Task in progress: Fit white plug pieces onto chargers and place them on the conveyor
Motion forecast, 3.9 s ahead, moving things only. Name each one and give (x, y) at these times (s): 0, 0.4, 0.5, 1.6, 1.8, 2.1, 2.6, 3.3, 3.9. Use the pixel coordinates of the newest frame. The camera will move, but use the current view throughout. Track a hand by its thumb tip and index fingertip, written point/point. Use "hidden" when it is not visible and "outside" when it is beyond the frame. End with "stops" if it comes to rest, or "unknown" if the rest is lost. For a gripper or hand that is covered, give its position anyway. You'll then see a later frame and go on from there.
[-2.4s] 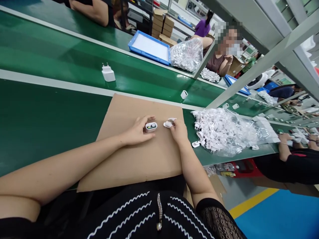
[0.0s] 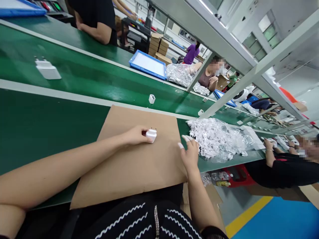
white charger body: (151, 135) (134, 93) (132, 91) (110, 89) stops
white two-pin plug piece: (152, 131) (135, 90) (132, 87) (109, 82) stops
white charger body: (152, 99) (152, 99) (152, 99) (155, 139) (152, 134) (149, 132) (145, 133) (149, 139) (151, 139)
white two-pin plug piece: hidden (192, 152) (193, 151) (164, 130) (159, 130) (157, 131) (151, 132) stops
left hand: (154, 139)/(153, 136) (137, 97)/(130, 96) (137, 97)/(129, 92) (153, 143)/(155, 129) (152, 138)/(152, 135) (153, 138)/(152, 135) (153, 139)/(150, 137) (151, 140)/(152, 130) (149, 139)/(148, 132)
right hand: (180, 143)/(180, 136) (194, 154)/(190, 149) (195, 154)/(191, 147) (162, 131)/(162, 127) (157, 129)/(158, 122) (158, 131)/(156, 128) (156, 135)/(150, 137) (155, 137)/(151, 130) (149, 137)/(150, 132)

